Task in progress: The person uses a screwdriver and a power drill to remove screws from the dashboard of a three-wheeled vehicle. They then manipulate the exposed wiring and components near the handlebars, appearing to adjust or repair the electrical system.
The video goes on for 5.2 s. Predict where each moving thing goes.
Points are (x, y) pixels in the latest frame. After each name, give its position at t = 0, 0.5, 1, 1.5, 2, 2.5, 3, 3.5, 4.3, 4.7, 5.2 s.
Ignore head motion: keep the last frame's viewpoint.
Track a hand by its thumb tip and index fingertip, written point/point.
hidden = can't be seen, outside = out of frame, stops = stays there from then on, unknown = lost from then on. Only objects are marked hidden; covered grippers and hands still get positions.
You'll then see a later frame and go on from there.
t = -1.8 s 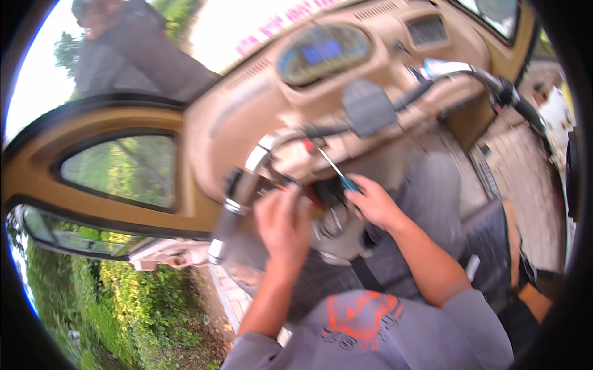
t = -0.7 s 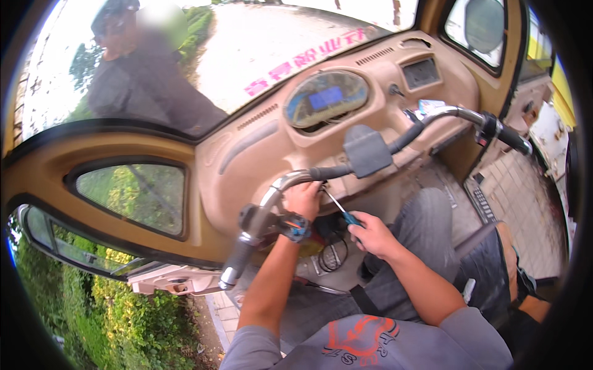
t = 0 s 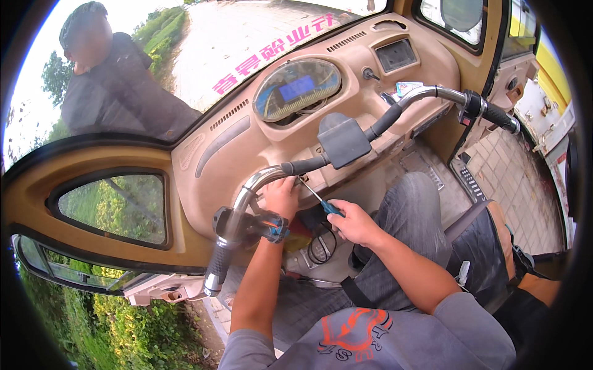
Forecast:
teal-handled screwdriver: (324, 203) (338, 210) (338, 191) (334, 180) (337, 192) (335, 200) (332, 190) (335, 183) (329, 187) (329, 190) (350, 194)
left hand: (299, 188)/(297, 176) (298, 186)/(294, 173) (295, 163)/(291, 163) (296, 170)/(293, 161) (295, 168)/(292, 161) (296, 165)/(290, 158) (295, 166)/(291, 149) (295, 164)/(294, 145) (289, 163)/(292, 144) (288, 160)/(294, 146) (299, 169)/(296, 164)
right hand: (330, 219)/(326, 209) (347, 224)/(345, 216) (351, 205)/(346, 188) (352, 194)/(343, 180) (349, 210)/(344, 190) (343, 219)/(342, 198) (343, 205)/(341, 191) (347, 196)/(342, 181) (344, 204)/(341, 188) (340, 209)/(339, 190) (361, 211)/(361, 194)

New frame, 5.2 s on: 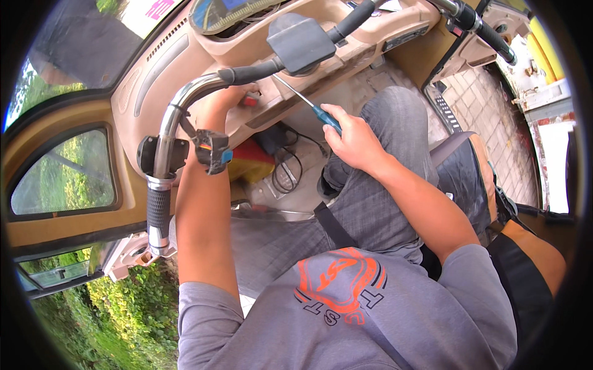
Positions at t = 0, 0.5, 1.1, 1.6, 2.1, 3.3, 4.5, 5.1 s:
teal-handled screwdriver: (313, 107) (313, 108) (322, 125) (426, 82) (406, 61) (393, 53) (320, 102) (340, 95)
left hand: (251, 86)/(248, 82) (210, 97)/(214, 83) (214, 104)/(214, 95) (250, 88)/(248, 78) (249, 79)/(243, 81) (251, 82)/(248, 88) (234, 89)/(240, 77) (254, 108)/(240, 88)
right hand: (328, 127)/(327, 108) (326, 126)/(324, 109) (344, 143)/(338, 118) (440, 116)/(434, 84) (421, 94)/(415, 64) (408, 86)/(400, 56) (331, 129)/(330, 108) (342, 123)/(343, 111)

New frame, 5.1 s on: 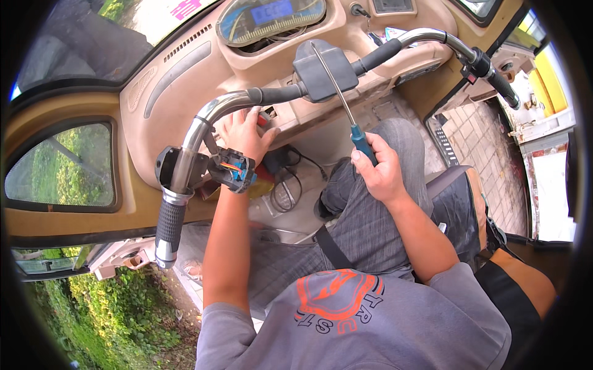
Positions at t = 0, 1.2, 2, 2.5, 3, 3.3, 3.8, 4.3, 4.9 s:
teal-handled screwdriver: (354, 127) (339, 157) (307, 145) (298, 140) (332, 163) (324, 165) (421, 131) (418, 121) (413, 126)
small red rocker switch: hidden (249, 112) (251, 110) (252, 110) (263, 111) (261, 111) hidden hidden (271, 110)
left hand: (266, 127)/(255, 106) (252, 117)/(244, 105) (251, 117)/(245, 101) (252, 118)/(246, 103) (262, 120)/(259, 102) (258, 117)/(262, 104) (259, 121)/(259, 103) (269, 120)/(264, 110) (272, 114)/(268, 107)
right hand: (354, 153)/(354, 141) (345, 182)/(347, 158) (319, 164)/(325, 157) (310, 160)/(317, 156) (343, 187)/(341, 173) (337, 190)/(332, 176) (426, 151)/(427, 133) (430, 141)/(430, 125) (434, 151)/(407, 128)

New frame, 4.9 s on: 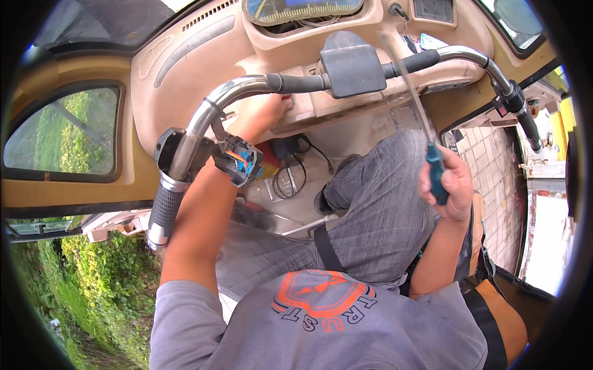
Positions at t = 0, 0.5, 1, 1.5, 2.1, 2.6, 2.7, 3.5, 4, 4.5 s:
teal-handled screwdriver: (432, 144) (372, 142) (417, 119) (391, 110) (301, 127) (361, 111) (402, 111) (361, 177) (383, 200) (375, 179)
black switch housing with blue parts and wires: (238, 160) (238, 160) (242, 157) (262, 150) (167, 194) (185, 170) (187, 170) (216, 160) (200, 166) (202, 166)
small red rocker switch: (285, 96) (285, 90) (285, 84) (285, 84) hidden hidden hidden hidden hidden hidden
left hand: (286, 101)/(283, 93) (290, 106)/(286, 102) (294, 136)/(289, 115) (308, 137)/(300, 106) (251, 176)/(250, 133) (278, 159)/(264, 126) (276, 157)/(264, 126) (264, 161)/(268, 133) (283, 159)/(258, 127) (282, 162)/(260, 130)
right hand: (448, 177)/(425, 145) (394, 161)/(373, 143) (408, 146)/(393, 125) (384, 140)/(374, 126) (272, 148)/(267, 132) (365, 150)/(362, 98) (418, 153)/(406, 97) (300, 181)/(299, 175) (301, 163)/(297, 154) (294, 158)/(289, 152)

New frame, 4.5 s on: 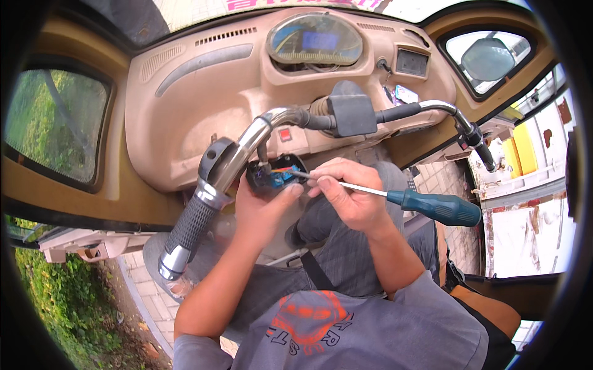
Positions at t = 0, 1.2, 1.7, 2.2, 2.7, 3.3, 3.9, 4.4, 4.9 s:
teal-handled screwdriver: (388, 195) (378, 223) (385, 208) (383, 190) (379, 182) (390, 183) (393, 211) (391, 207) (384, 221)

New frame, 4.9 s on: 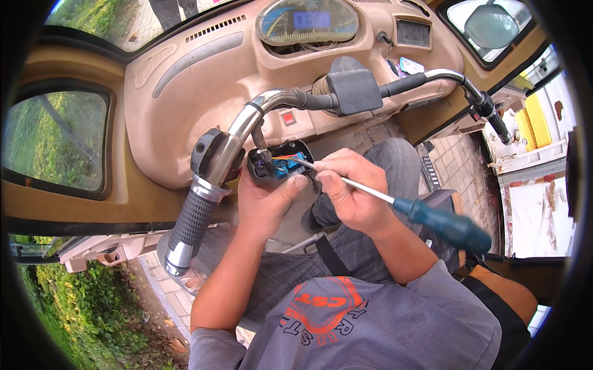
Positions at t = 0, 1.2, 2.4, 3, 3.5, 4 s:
teal-handled screwdriver: (395, 203) (396, 199) (340, 257) (390, 207) (388, 206) (370, 222)
left hand: (303, 178)/(278, 149) (301, 178)/(277, 143) (294, 172)/(266, 139) (302, 178)/(277, 140) (301, 176)/(278, 146) (295, 178)/(272, 149)
right hand: (320, 174)/(320, 164) (299, 187)/(301, 171) (281, 199)/(284, 186) (315, 179)/(313, 173) (314, 178)/(309, 173) (308, 183)/(305, 175)

